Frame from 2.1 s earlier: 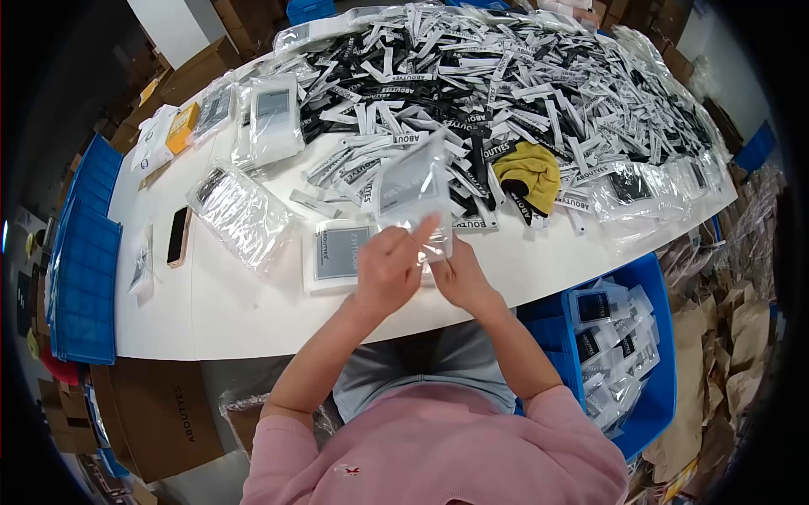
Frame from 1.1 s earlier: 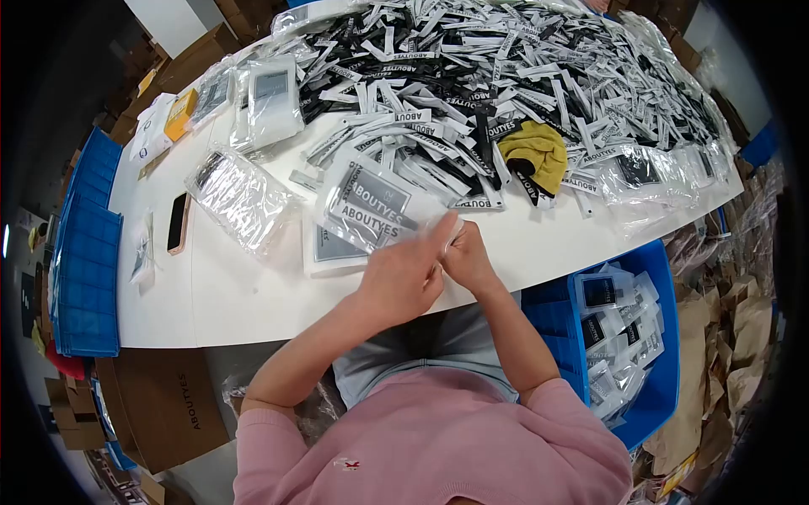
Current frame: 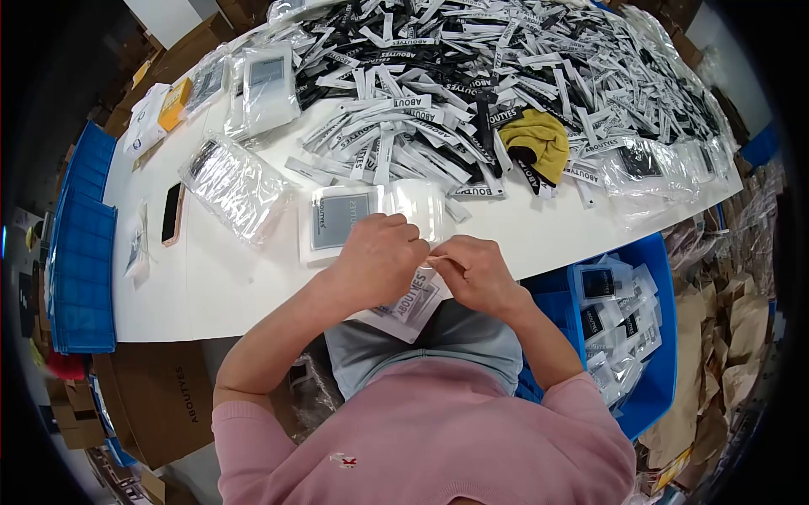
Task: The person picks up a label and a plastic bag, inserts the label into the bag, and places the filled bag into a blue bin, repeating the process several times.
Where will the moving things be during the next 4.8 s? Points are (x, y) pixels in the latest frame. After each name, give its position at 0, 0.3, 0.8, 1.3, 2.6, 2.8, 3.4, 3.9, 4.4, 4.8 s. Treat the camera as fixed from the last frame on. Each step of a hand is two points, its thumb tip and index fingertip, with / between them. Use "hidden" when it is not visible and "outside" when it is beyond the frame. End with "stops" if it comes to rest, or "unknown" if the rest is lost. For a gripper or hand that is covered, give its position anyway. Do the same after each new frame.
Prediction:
clear plastic bag with grey print: (407, 298) (584, 303) hidden hidden hidden hidden hidden hidden hidden hidden
clear plastic bag with grey print: (373, 215) (373, 215) (373, 215) (373, 215) (394, 232) (394, 234) (388, 236) (401, 223) (401, 207) (462, 182)
black and white ABOUTYES labels: (408, 299) (585, 307) hidden hidden hidden hidden hidden hidden hidden hidden
black and white ABOUTYES labels: hidden hidden hidden (484, 115) (501, 222) (501, 220) (497, 227) (476, 212) (449, 236) (460, 245)
left hand: (413, 260)/(413, 257) (350, 247)/(345, 239) (389, 252)/(386, 220) (373, 246)/(376, 224) (416, 254)/(442, 230) (414, 254)/(438, 230) (407, 254)/(429, 227) (418, 259)/(442, 233) (428, 240)/(438, 220) (430, 224)/(444, 189)
right hand: (434, 264)/(436, 262) (612, 271)/(613, 265) (465, 193)/(462, 180) (481, 121)/(494, 115) (488, 188)/(484, 202) (495, 198)/(489, 215) (466, 218)/(473, 231) (458, 217)/(464, 234) (437, 241)/(439, 230) (444, 251)/(447, 237)

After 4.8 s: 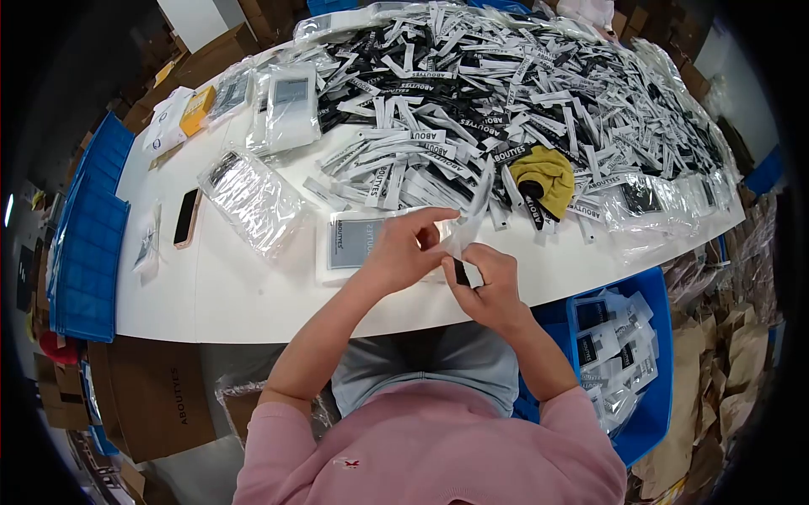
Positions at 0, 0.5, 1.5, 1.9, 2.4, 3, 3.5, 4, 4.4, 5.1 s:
clear plastic bag with grey print: (470, 215) (446, 167) (401, 258) (400, 296) (429, 323) hidden hidden hidden hidden hidden
clear plastic bag with grey print: hidden hidden hidden (394, 234) (394, 234) (394, 234) (394, 234) (394, 234) (400, 241) (417, 230)
black and white ABOUTYES labels: (465, 273) (440, 271) (393, 268) (397, 308) (434, 326) hidden hidden hidden hidden hidden
black and white ABOUTYES labels: hidden hidden hidden hidden hidden (495, 175) (453, 161) (480, 164) (488, 249) (464, 252)
left hand: (438, 252)/(454, 221) (432, 236)/(467, 200) (409, 235)/(421, 217) (431, 257)/(418, 263) (432, 280)/(429, 274) (399, 273)/(402, 250) (388, 266)/(396, 246) (387, 266)/(391, 241) (398, 254)/(405, 224) (433, 257)/(446, 238)
right hand: (450, 278)/(454, 265) (438, 235)/(436, 214) (440, 252)/(432, 251) (437, 269)/(442, 271) (460, 287)/(460, 282) (504, 186)/(503, 175) (447, 163)/(452, 160) (467, 162)/(470, 162) (470, 242)/(484, 252) (441, 263)/(446, 247)

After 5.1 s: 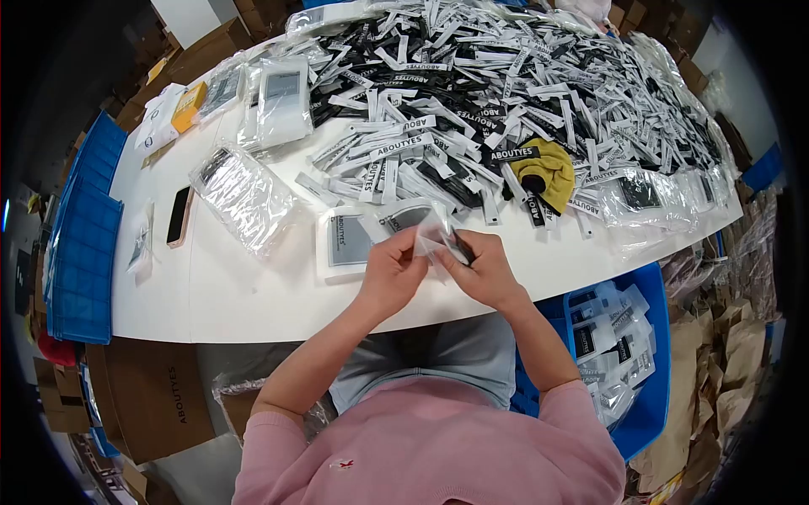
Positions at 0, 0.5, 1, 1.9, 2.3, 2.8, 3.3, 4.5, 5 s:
clear plastic bag with grey print: (411, 227) (467, 210) (377, 192) (402, 177) (408, 195) (400, 259) (391, 291) (605, 320) (605, 320)
black and white ABOUTYES labels: (460, 249) (456, 263) (438, 244) (407, 213) (399, 201) (385, 271) (389, 300) hidden hidden
left hand: (428, 255)/(441, 234) (426, 242)/(444, 213) (423, 235)/(452, 192) (424, 251)/(452, 211) (431, 261)/(449, 196) (406, 243)/(417, 231) (424, 242)/(407, 253) (388, 274)/(389, 247) (387, 272)/(388, 250)
right hand: (436, 260)/(441, 244) (447, 262)/(456, 255) (439, 228)/(443, 206) (437, 231)/(428, 235) (432, 245)/(427, 233) (439, 245)/(433, 248) (431, 259)/(440, 263) (487, 199)/(488, 183) (501, 150)/(506, 144)

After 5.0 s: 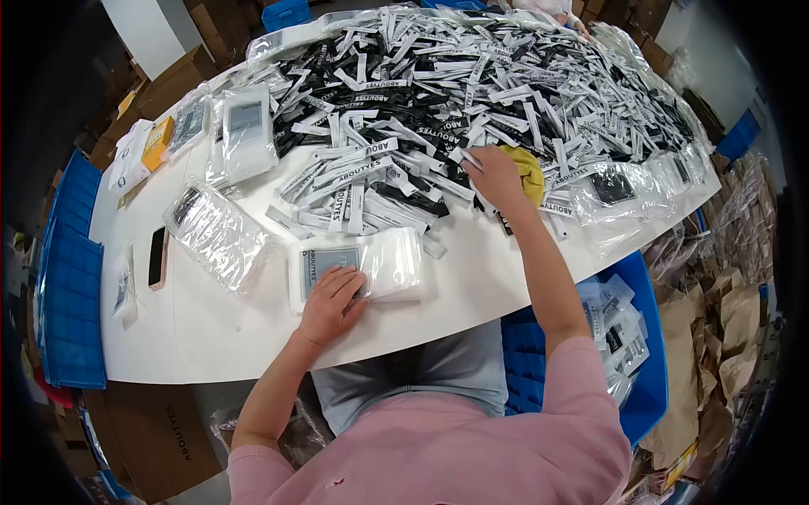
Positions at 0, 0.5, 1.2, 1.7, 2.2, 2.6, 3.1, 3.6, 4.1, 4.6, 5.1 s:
clear plastic bag with grey print: (358, 269) (357, 267) (391, 264) (382, 245) (396, 196) (378, 192) (386, 191) (365, 209) (388, 271) (368, 305) (388, 318)
black and white ABOUTYES labels: (470, 159) (514, 178) (454, 249) (421, 281) (441, 246) (415, 252) (395, 242) (375, 232) (369, 277) (364, 323) (389, 330)
left hand: (364, 299)/(362, 278) (350, 290)/(354, 269) (410, 302)/(430, 288) (408, 275)/(416, 260) (377, 243)/(409, 214) (389, 256)/(409, 216) (387, 255)/(403, 213) (409, 283)/(428, 235) (390, 274)/(409, 203) (376, 286)/(376, 280) (385, 282)/(380, 283)
right hand: (465, 163)/(470, 157) (485, 182)/(494, 176) (432, 262)/(436, 275) (417, 288)/(418, 272) (424, 261)/(435, 246) (402, 257)/(408, 252) (402, 250)/(388, 247) (410, 260)/(408, 267) (407, 272)/(399, 269) (420, 287)/(413, 293) (424, 301)/(430, 300)

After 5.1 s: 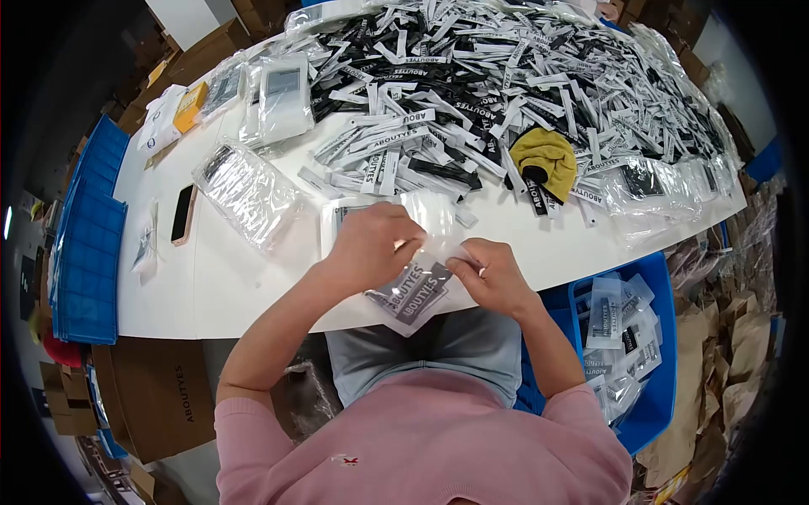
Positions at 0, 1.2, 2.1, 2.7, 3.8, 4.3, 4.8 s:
clear plastic bag with grey print: hidden (386, 236) (392, 230) (420, 241) (418, 190) (455, 191) (422, 196)
black and white ABOUTYES labels: hidden (447, 143) (486, 228) (460, 250) hidden hidden (408, 211)
left hand: (416, 241)/(411, 241) (395, 272)/(393, 243) (392, 228)/(398, 213) (426, 256)/(437, 244) (437, 257)/(471, 232) (449, 253)/(472, 207) (431, 266)/(461, 215)
right hand: (452, 266)/(458, 266) (438, 154)/(446, 153) (464, 223)/(472, 231) (433, 274)/(439, 254) (444, 249)/(439, 240) (458, 268)/(452, 263) (440, 253)/(436, 254)

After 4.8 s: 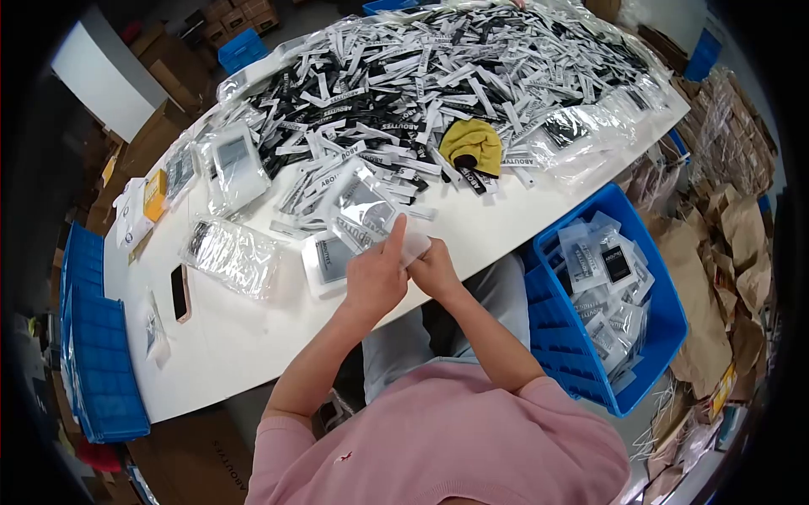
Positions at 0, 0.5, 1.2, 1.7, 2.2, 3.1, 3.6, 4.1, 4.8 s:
clear plastic bag with grey print: (369, 212) (361, 258) (358, 299) (572, 256) hidden hidden hidden hidden hidden
clear plastic bag with grey print: hidden hidden (340, 240) (340, 240) (340, 240) (340, 240) (343, 239) (325, 232) (332, 222)
black and white ABOUTYES labels: (363, 227) (354, 267) (362, 302) (573, 262) hidden hidden hidden hidden hidden
black and white ABOUTYES labels: hidden hidden hidden hidden hidden (379, 117) (419, 197) (395, 211) (363, 246)
left hand: (395, 264)/(402, 215) (365, 237)/(372, 227) (356, 257)/(357, 257) (358, 283)/(357, 269) (362, 281)/(359, 262) (362, 280)/(357, 260) (343, 264)/(343, 254) (363, 258)/(372, 237) (364, 246)/(364, 232)
right hand: (400, 252)/(398, 254) (393, 246)/(385, 249) (378, 273)/(389, 272) (589, 222)/(595, 216) (360, 205)/(369, 201) (369, 124)/(380, 128) (397, 195)/(407, 203) (381, 220)/(385, 236) (369, 253)/(362, 235)

